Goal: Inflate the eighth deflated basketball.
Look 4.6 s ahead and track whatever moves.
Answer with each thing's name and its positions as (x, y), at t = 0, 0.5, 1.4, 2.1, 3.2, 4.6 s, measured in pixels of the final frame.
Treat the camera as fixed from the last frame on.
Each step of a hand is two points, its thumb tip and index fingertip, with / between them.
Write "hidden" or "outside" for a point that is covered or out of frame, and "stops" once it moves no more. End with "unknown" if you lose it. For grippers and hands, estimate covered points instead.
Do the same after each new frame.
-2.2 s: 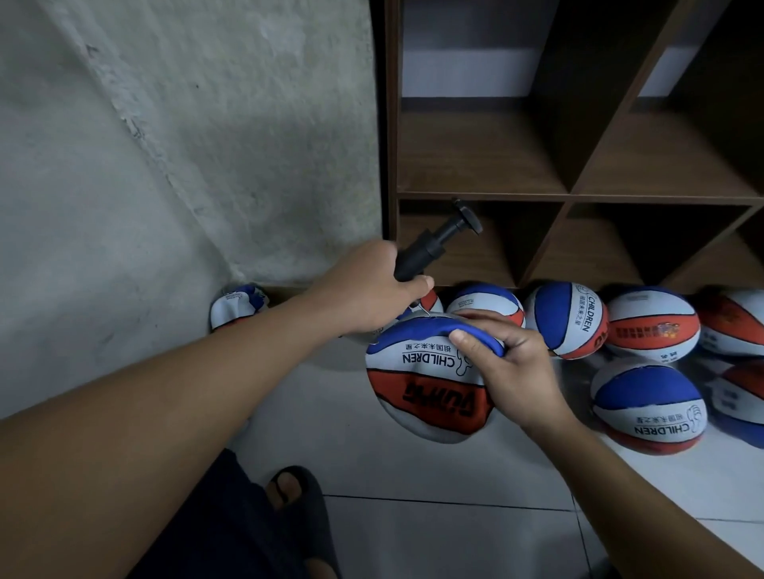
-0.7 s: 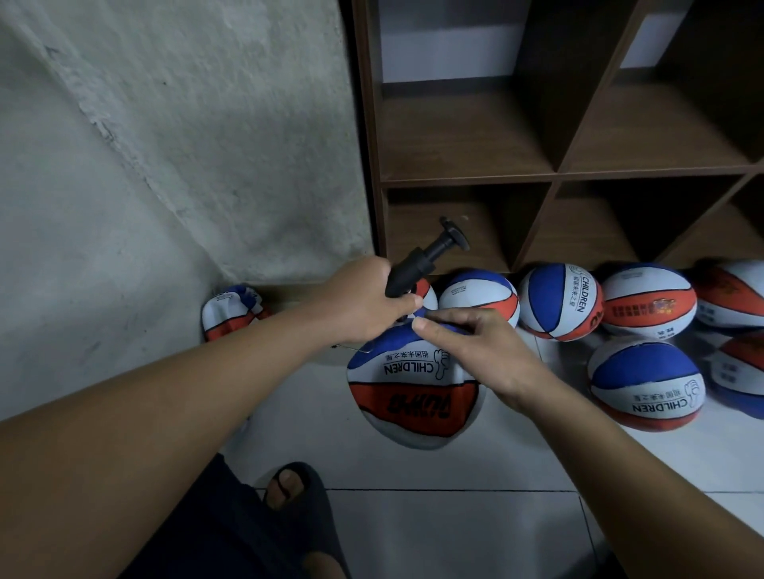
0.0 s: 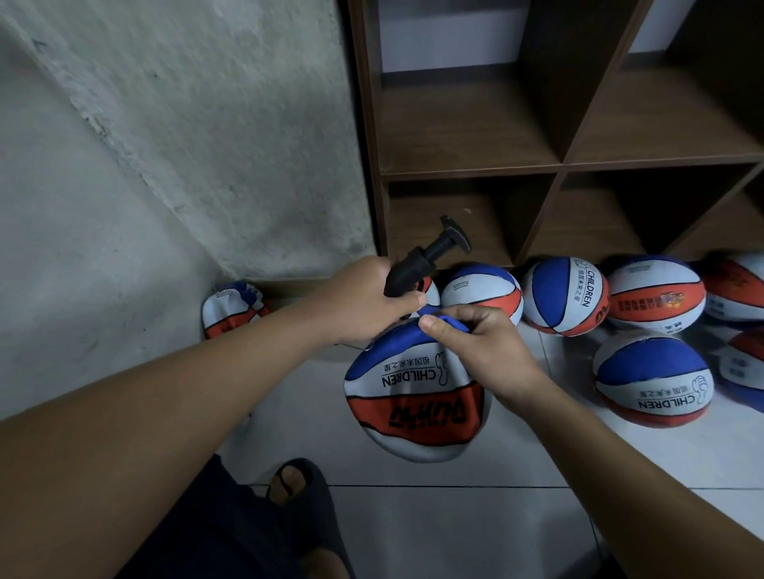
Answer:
red, white and blue basketball: (417, 388) (405, 385) (416, 378) (428, 445) (418, 428) (418, 428)
black hand pump: (409, 270) (408, 260) (390, 269) (385, 375) (406, 390) (407, 396)
left hand: (424, 296)/(409, 304) (418, 283)/(402, 292) (408, 291)/(375, 311) (390, 400)/(361, 398) (406, 402)/(385, 405) (390, 403)/(388, 401)
right hand: (425, 319)/(420, 327) (423, 296)/(410, 312) (412, 330)/(408, 324) (419, 418)/(421, 386) (453, 358)/(448, 381) (438, 375)/(428, 393)

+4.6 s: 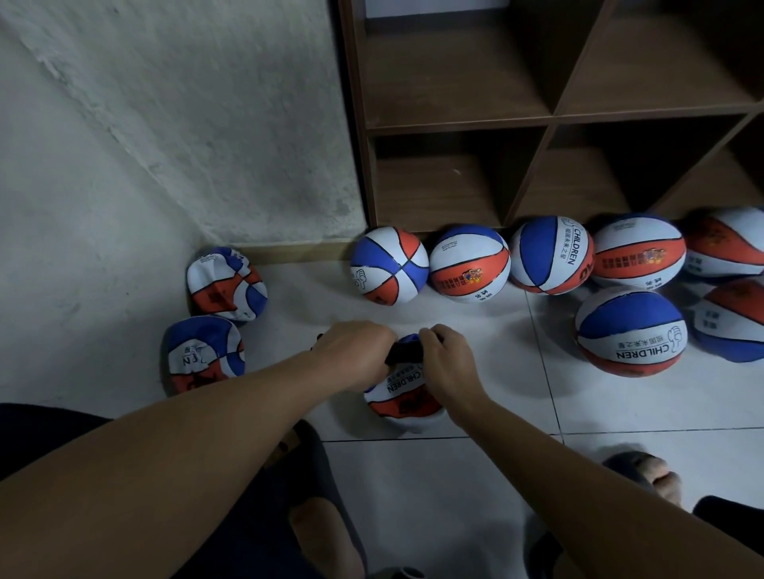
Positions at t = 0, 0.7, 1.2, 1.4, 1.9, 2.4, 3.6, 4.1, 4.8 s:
black hand pump: (398, 352) (396, 344) (399, 341) (392, 332) (400, 334) (398, 332) (398, 332) (401, 327) (403, 326)
left hand: (381, 360)/(378, 358) (378, 352)/(365, 357) (383, 350)/(373, 351) (366, 340)/(355, 344) (375, 339)/(365, 343) (385, 342)/(373, 343) (383, 343)/(373, 343) (374, 337)/(363, 344) (386, 337)/(376, 338)
right hand: (427, 332)/(418, 349) (449, 325)/(450, 344) (422, 311)/(418, 343) (459, 306)/(455, 329) (447, 316)/(446, 337) (427, 306)/(424, 331) (431, 307)/(429, 332) (464, 307)/(462, 326) (447, 306)/(447, 328)

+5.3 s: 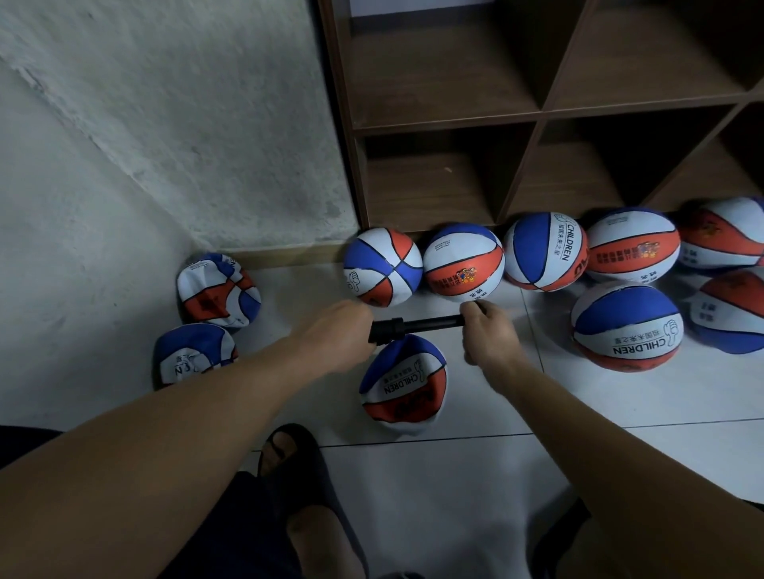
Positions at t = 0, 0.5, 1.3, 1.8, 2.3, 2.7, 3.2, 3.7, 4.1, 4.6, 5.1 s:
left hand: (361, 339)/(354, 342) (380, 344)/(369, 344) (366, 338)/(359, 339) (380, 343)/(371, 341) (356, 339)/(348, 341) (374, 343)/(362, 342) (374, 346)/(363, 346) (359, 337)/(351, 340) (381, 347)/(370, 348) (352, 336)/(345, 340) (375, 340)/(364, 341)
right hand: (466, 307)/(462, 324) (424, 304)/(419, 337) (458, 303)/(456, 326) (423, 308)/(415, 335) (477, 304)/(481, 324) (438, 304)/(436, 332) (425, 309)/(422, 339) (468, 299)/(464, 319) (423, 310)/(420, 334) (466, 293)/(463, 314) (443, 298)/(438, 324)

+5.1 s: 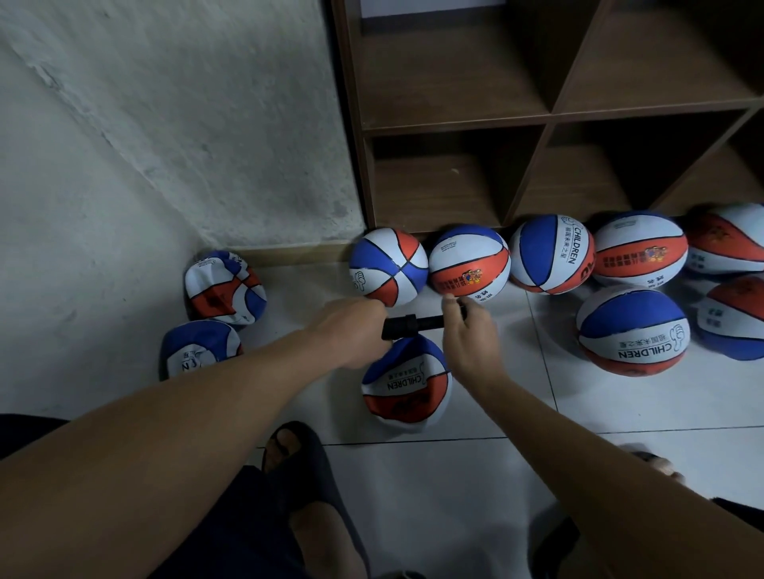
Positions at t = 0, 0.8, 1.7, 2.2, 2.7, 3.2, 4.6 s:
left hand: (381, 340)/(370, 341) (361, 342)/(353, 344) (374, 335)/(366, 338) (378, 333)/(373, 336) (392, 341)/(381, 341) (378, 336)/(370, 338) (387, 341)/(374, 340)
right hand: (449, 299)/(444, 324) (483, 300)/(484, 327) (458, 296)/(454, 318) (456, 302)/(451, 323) (438, 302)/(434, 328) (477, 298)/(478, 318) (436, 304)/(431, 329)

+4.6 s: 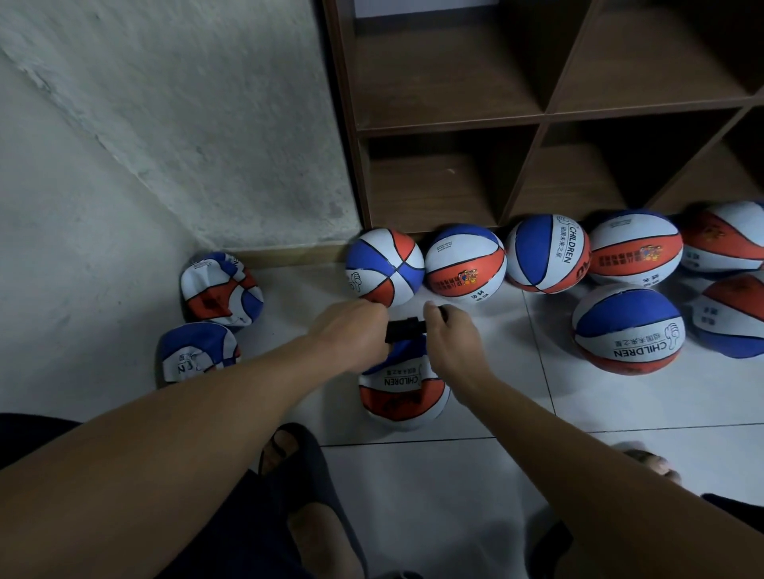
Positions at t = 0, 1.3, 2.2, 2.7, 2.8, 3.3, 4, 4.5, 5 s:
black hand pump: (396, 330) (398, 329) (402, 325) (400, 327) (398, 324) (402, 327) (401, 313) (401, 328) (395, 329)
left hand: (383, 342)/(370, 341) (381, 341)/(375, 341) (382, 334)/(373, 336) (387, 337)/(379, 336) (377, 333)/(371, 332) (381, 338)/(368, 340) (370, 324)/(367, 327) (381, 339)/(370, 339) (382, 341)/(371, 341)
right hand: (432, 304)/(426, 329) (428, 305)/(422, 326) (455, 309)/(449, 328) (440, 308)/(437, 331) (457, 307)/(454, 328) (459, 310)/(455, 328) (476, 284)/(472, 298) (449, 304)/(442, 326) (436, 303)/(433, 330)

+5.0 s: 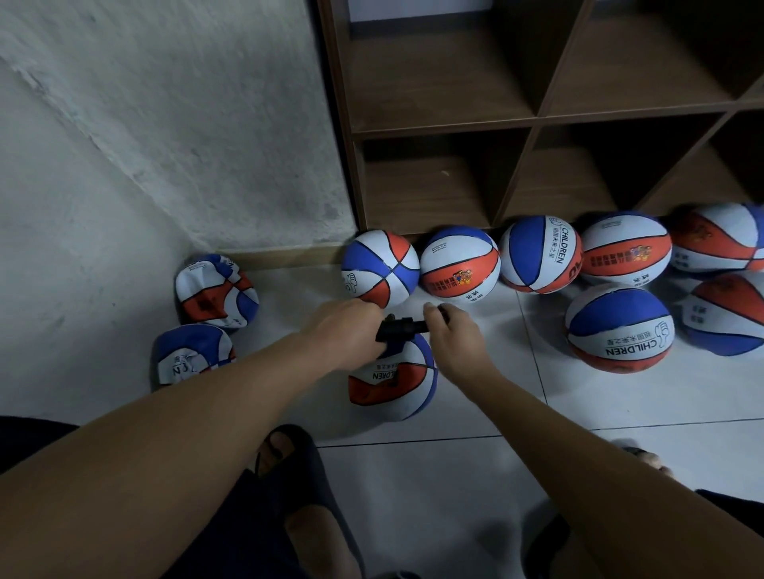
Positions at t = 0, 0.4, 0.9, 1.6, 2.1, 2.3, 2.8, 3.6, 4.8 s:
left hand: (378, 341)/(366, 341) (355, 334)/(350, 337) (382, 343)/(367, 344) (366, 350)/(350, 351) (382, 350)/(371, 351) (384, 349)/(372, 352) (372, 350)/(356, 349) (379, 349)/(362, 352) (378, 348)/(363, 348)
right hand: (431, 303)/(429, 330) (470, 297)/(469, 315) (420, 310)/(416, 334) (473, 301)/(469, 318) (417, 312)/(410, 329) (419, 311)/(414, 333) (470, 302)/(466, 319) (432, 306)/(432, 330) (438, 314)/(431, 335)

